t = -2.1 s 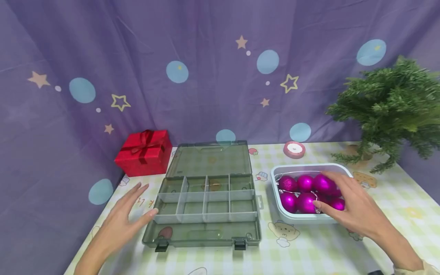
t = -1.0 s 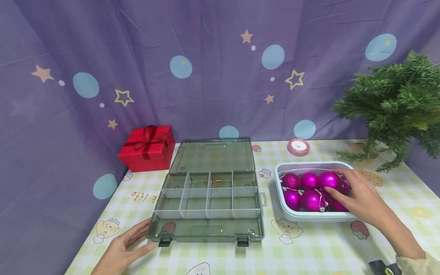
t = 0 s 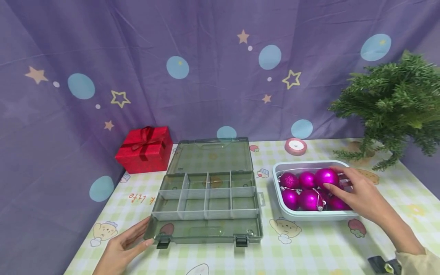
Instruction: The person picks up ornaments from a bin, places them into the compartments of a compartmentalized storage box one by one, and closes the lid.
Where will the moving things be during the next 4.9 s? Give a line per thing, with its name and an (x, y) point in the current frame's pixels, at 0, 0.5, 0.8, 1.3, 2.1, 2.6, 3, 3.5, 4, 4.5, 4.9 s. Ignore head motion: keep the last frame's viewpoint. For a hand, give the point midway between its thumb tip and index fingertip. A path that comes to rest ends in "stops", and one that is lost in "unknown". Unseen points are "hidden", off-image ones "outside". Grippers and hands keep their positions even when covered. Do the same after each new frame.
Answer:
smooth magenta ball ornament: (327, 179) (322, 174) (314, 171) (297, 165) (261, 166) (246, 171) (243, 175) (244, 183) stops
right hand: (321, 177) (320, 173) (311, 170) (293, 164) (256, 164) (241, 170) (236, 174) (248, 166) (278, 163) (298, 167) (308, 178)

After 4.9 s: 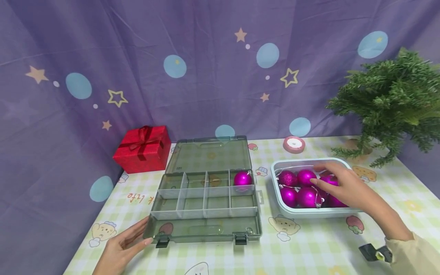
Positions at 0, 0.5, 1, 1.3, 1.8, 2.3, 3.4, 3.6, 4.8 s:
smooth magenta ball ornament: (307, 197) (307, 197) (307, 197) (308, 197) (308, 192) (297, 182) (256, 171) (247, 170) (217, 182)
right hand: (306, 175) (305, 193) (300, 195) (299, 196) (301, 189) (290, 179) (250, 168) (240, 167) (214, 171)

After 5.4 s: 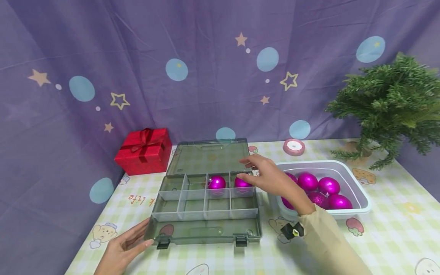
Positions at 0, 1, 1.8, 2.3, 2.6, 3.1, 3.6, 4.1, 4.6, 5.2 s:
smooth magenta ball ornament: (307, 182) (307, 182) (306, 181) (307, 181) (307, 180) (308, 173) (301, 168) (287, 164) (268, 161) (245, 162)
right hand: (233, 169) (302, 174) (301, 178) (299, 181) (299, 179) (301, 173) (294, 167) (281, 163) (263, 160) (239, 161)

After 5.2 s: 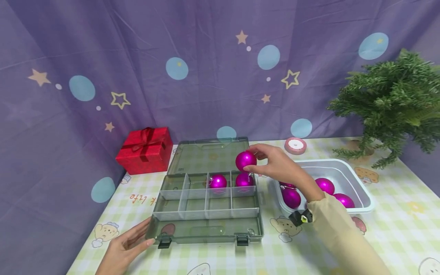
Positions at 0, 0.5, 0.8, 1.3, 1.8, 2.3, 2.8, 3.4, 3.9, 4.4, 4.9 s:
smooth magenta ball ornament: (246, 161) (229, 163) (220, 165) (207, 166) (193, 170) (195, 174) (198, 185) stops
right hand: (240, 160) (222, 164) (213, 164) (199, 166) (186, 169) (187, 172) (190, 170) (208, 165) (233, 162) (259, 163) (277, 166)

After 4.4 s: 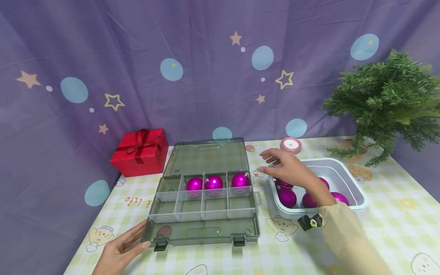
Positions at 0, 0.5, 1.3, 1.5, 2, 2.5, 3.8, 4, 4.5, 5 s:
glittery magenta ball ornament: (284, 183) (284, 183) (284, 179) (284, 179) (284, 180) (288, 175) (269, 165) (261, 164) (242, 163) (225, 167)
right hand: (255, 163) (272, 166) (279, 177) (279, 178) (278, 179) (282, 173) (265, 162) (258, 162) (238, 161) (221, 165)

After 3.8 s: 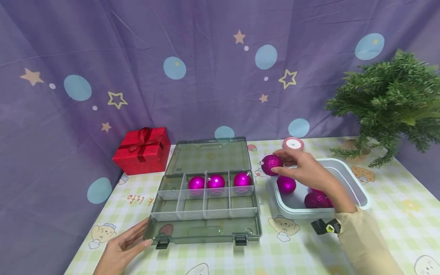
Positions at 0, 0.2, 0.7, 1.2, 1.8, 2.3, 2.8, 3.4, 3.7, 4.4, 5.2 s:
glittery magenta ball ornament: (272, 165) (264, 164) (245, 163) (228, 166) (211, 166) (198, 168) (186, 171) (175, 174) (173, 176) (171, 185) (171, 185)
right hand: (268, 162) (261, 161) (240, 161) (223, 164) (205, 164) (191, 166) (179, 170) (168, 173) (166, 175) (178, 169) (230, 160)

